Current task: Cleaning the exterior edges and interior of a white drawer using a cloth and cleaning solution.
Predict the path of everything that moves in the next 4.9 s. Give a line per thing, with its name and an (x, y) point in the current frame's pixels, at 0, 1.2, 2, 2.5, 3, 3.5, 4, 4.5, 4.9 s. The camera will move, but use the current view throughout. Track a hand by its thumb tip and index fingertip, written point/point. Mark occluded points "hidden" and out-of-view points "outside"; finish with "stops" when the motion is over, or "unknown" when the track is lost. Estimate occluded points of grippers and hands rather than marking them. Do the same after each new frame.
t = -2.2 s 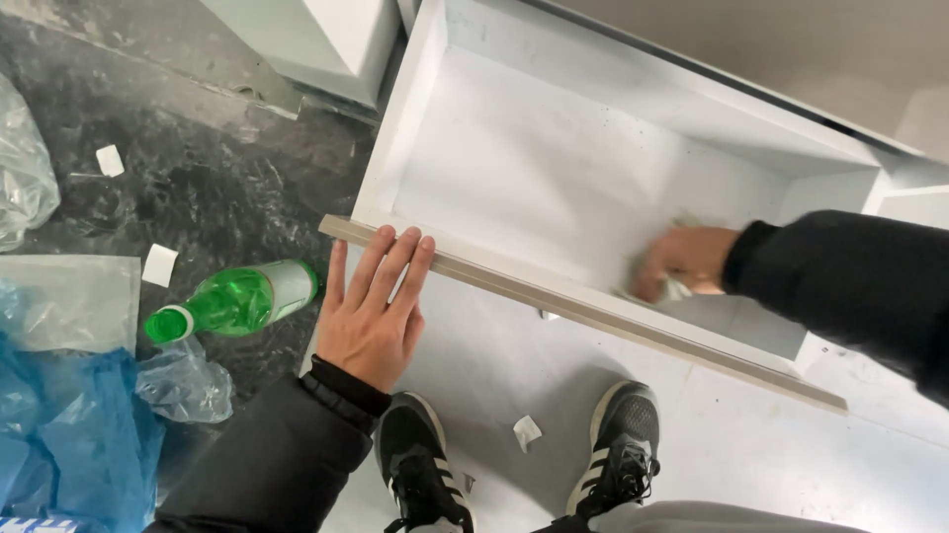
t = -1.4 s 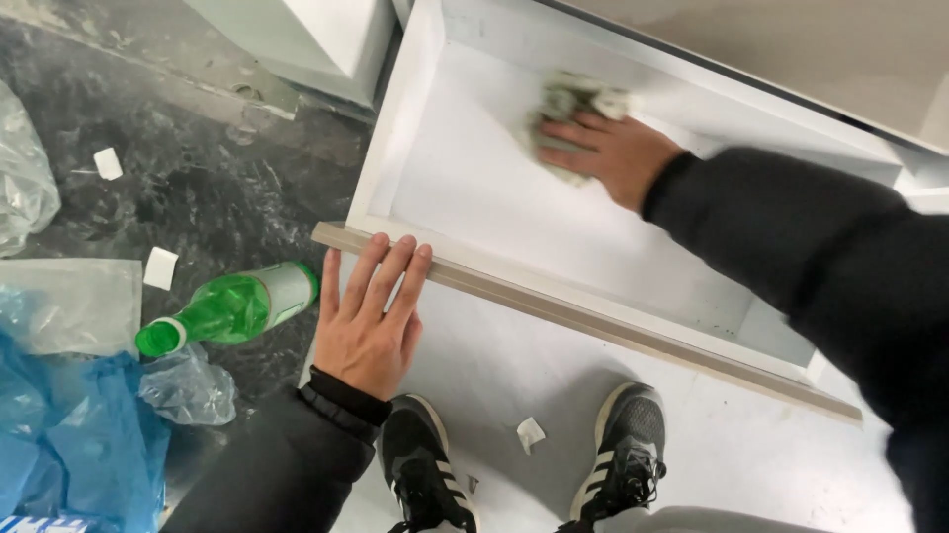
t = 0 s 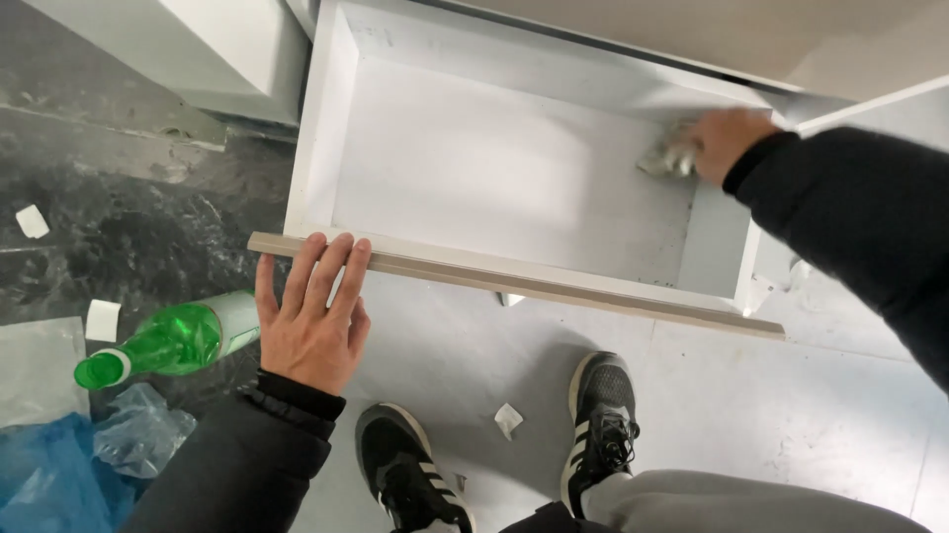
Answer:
stained greenish-white cloth: (670, 151) (672, 216) (647, 146) (652, 215) (404, 155) (455, 110) (410, 166) (400, 173) (615, 193)
right hand: (705, 147)/(665, 149) (691, 196)/(659, 186) (704, 132)/(628, 130) (665, 192)/(618, 199) (380, 196)/(340, 197) (445, 87)/(421, 63) (384, 209)/(350, 228) (379, 203)/(327, 219) (600, 238)/(582, 252)

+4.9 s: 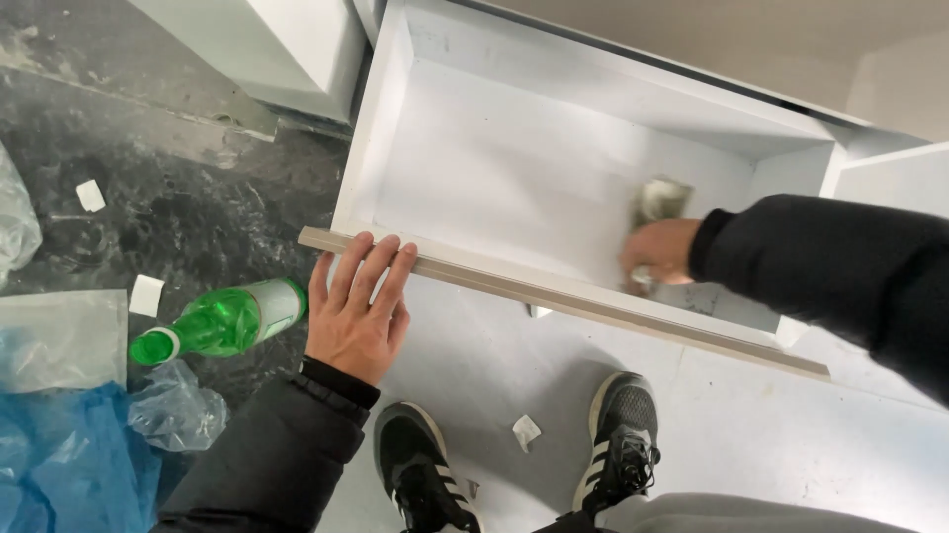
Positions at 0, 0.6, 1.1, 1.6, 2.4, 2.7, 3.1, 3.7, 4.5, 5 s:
stained greenish-white cloth: (655, 219) (432, 113) (701, 204) (460, 98) (421, 210) (513, 207) (450, 196) (592, 155) (471, 85) (736, 162)
right hand: (636, 263)/(616, 276) (466, 146)/(406, 171) (718, 195)/(690, 177) (429, 102)/(413, 72) (409, 216)/(397, 211) (511, 199)/(499, 188) (447, 230)/(427, 233) (585, 105)/(583, 120) (462, 111)/(440, 82) (710, 176)/(724, 155)

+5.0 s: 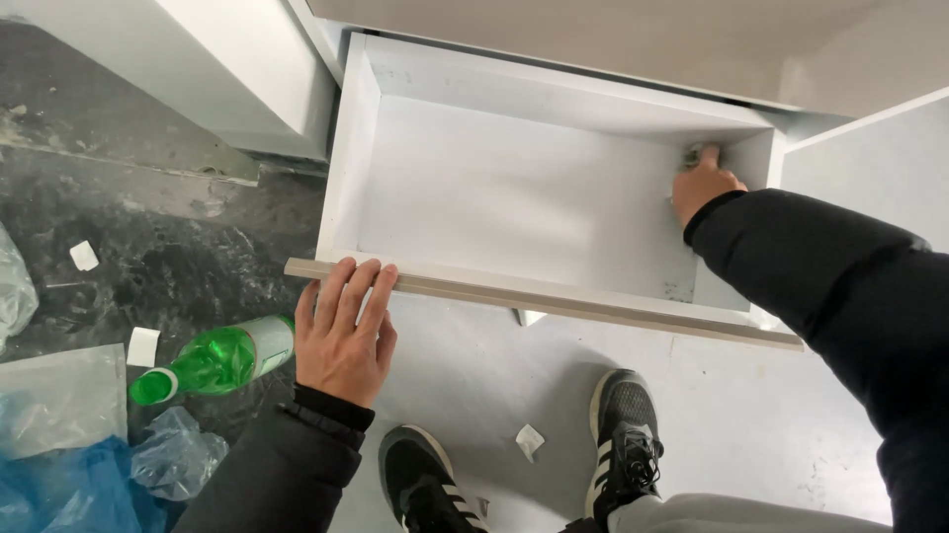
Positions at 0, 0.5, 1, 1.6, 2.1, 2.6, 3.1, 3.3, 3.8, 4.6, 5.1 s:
stained greenish-white cloth: (694, 158) (629, 163) (673, 272) (678, 278) (649, 281) (660, 283) (664, 286) (573, 217) (455, 175) (577, 152) (650, 157)
right hand: (671, 173)/(683, 153) (607, 205)/(637, 165) (684, 205)/(684, 214) (693, 225)/(692, 230) (671, 251)/(676, 257) (674, 250)/(684, 253) (651, 245)/(663, 252) (549, 179)/(533, 165) (467, 133)/(449, 139) (582, 138)/(588, 128) (702, 132)/(692, 112)

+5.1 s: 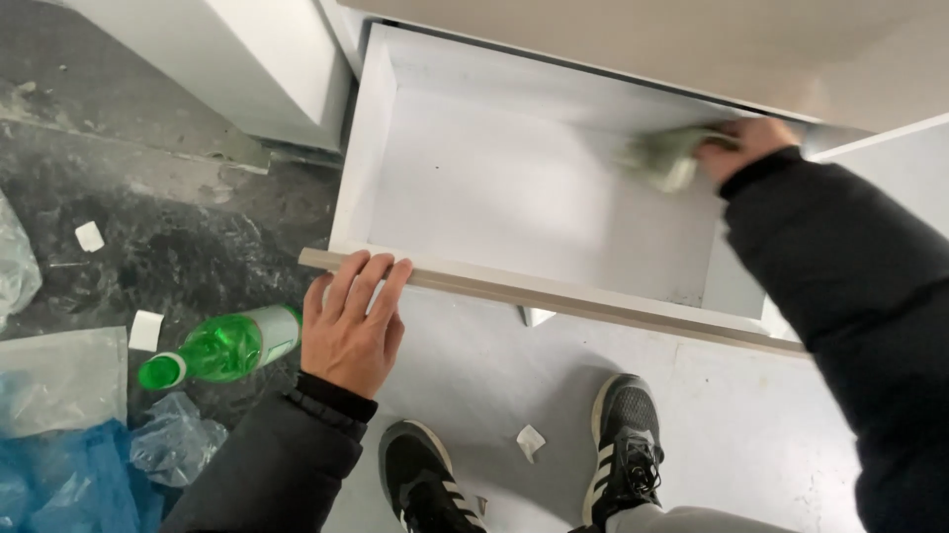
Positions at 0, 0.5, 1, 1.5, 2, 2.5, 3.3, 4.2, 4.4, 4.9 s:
stained greenish-white cloth: (667, 155) (548, 138) (440, 85) (425, 107) (438, 117) (426, 89) (413, 135) (452, 151) (580, 184) (466, 113)
left hand: (386, 299)/(406, 263) (390, 307)/(405, 268) (390, 309)/(398, 269) (389, 311)/(401, 272) (397, 317)/(409, 275) (395, 306)/(404, 272) (399, 311)/(408, 273) (392, 306)/(411, 266) stops
right hand: (722, 133)/(712, 113) (555, 124)/(579, 125) (473, 71)/(461, 60) (452, 104)/(439, 91) (461, 97)/(451, 90) (450, 91)/(438, 69) (413, 119)/(417, 120) (478, 141)/(444, 114) (605, 186)/(599, 157) (451, 137)/(454, 113)

